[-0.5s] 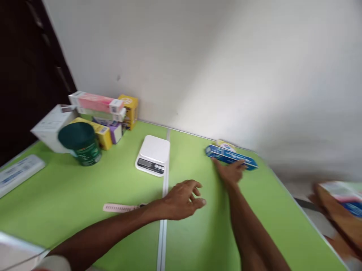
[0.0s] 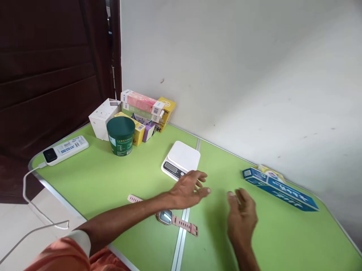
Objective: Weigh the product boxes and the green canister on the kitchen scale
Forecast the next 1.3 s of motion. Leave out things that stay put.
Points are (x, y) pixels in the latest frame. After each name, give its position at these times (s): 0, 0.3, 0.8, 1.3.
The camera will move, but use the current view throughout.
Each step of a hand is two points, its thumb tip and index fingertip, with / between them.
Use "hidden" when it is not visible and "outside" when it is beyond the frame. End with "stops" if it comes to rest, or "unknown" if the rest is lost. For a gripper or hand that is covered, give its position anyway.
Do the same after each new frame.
green canister: (121, 135) (121, 135) (122, 132) (141, 139)
left hand: (211, 192)/(206, 177) (146, 152)/(144, 145) (129, 147)/(115, 134) (152, 156)/(134, 141)
right hand: (230, 191)/(238, 184) (151, 161)/(156, 148) (131, 139)/(133, 136) (152, 152)/(153, 138)

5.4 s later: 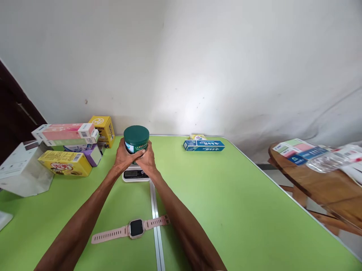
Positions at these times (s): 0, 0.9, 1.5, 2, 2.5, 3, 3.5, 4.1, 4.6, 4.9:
green canister: (136, 140) (229, 158) (231, 148) (228, 149) stops
large white box: (24, 170) (24, 170) (24, 170) (24, 170) (24, 170) (9, 184) (38, 157) (137, 147) stops
left hand: (144, 150)/(131, 140) (219, 178)/(214, 163) (212, 180)/(206, 168) (175, 171)/(171, 161) (33, 175)/outside (29, 185)/outside (45, 180)/(15, 162) (127, 150)/(124, 139) (116, 148)/(115, 140) (107, 151)/(118, 147)

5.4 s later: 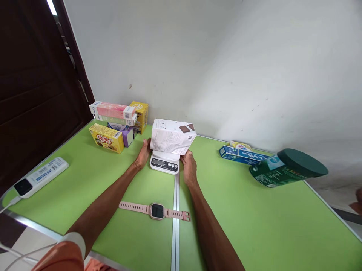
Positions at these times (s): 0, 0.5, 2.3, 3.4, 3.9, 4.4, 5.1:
large white box: (172, 137) (172, 137) (172, 138) (290, 194) (319, 196) (306, 193) (306, 193)
left hand: (146, 135)/(157, 136) (148, 136)/(159, 137) (158, 143)/(154, 134) (251, 200)/(248, 178) (279, 208)/(271, 186) (245, 202)/(254, 193) (94, 97)/(91, 101)

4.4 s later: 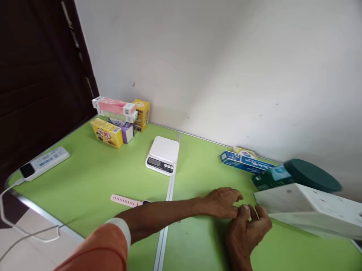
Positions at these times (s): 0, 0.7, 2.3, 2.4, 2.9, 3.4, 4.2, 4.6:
long pink box: (114, 105) (117, 108) (166, 146) (167, 147) (166, 146) (166, 146) (166, 145) (189, 154)
left hand: (239, 209)/(250, 200) (96, 92)/(94, 95) (142, 135)/(150, 135) (142, 135)/(150, 136) (143, 137)/(152, 136) (144, 137)/(153, 136) (156, 147)/(151, 138) (176, 156)/(170, 142)
right hand: (238, 201)/(252, 194) (125, 115)/(137, 103) (189, 153)/(185, 147) (189, 154)/(183, 147) (189, 153)/(181, 147) (188, 153)/(182, 146) (184, 153)/(181, 146) (213, 164)/(205, 163)

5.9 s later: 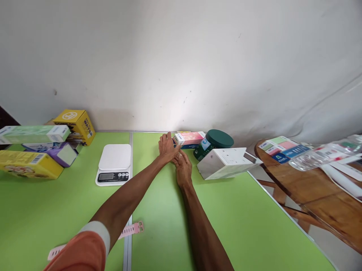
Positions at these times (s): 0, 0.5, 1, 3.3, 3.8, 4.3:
long pale green box: (33, 134) (33, 134) (41, 136) (113, 157) stops
left hand: (178, 146)/(172, 135) (50, 137)/(39, 126) (24, 133)/(18, 128) (86, 156)/(99, 151) unknown
right hand: (179, 153)/(177, 150) (90, 160)/(95, 155) (45, 141)/(60, 129) (139, 156)/(136, 152) (138, 157)/(132, 153) (138, 157)/(132, 153)

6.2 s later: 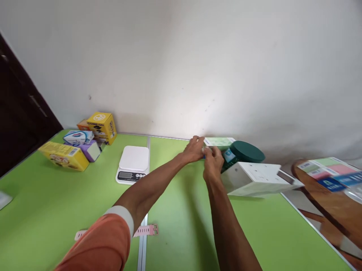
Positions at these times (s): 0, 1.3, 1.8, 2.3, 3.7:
white and blue soap box: (79, 137) (82, 138) (77, 137) (117, 141) (134, 156)
left hand: (206, 151)/(207, 140) (64, 133)/(69, 139) (70, 135)/(73, 135) (111, 142)/(111, 133) (116, 154)/(122, 149)

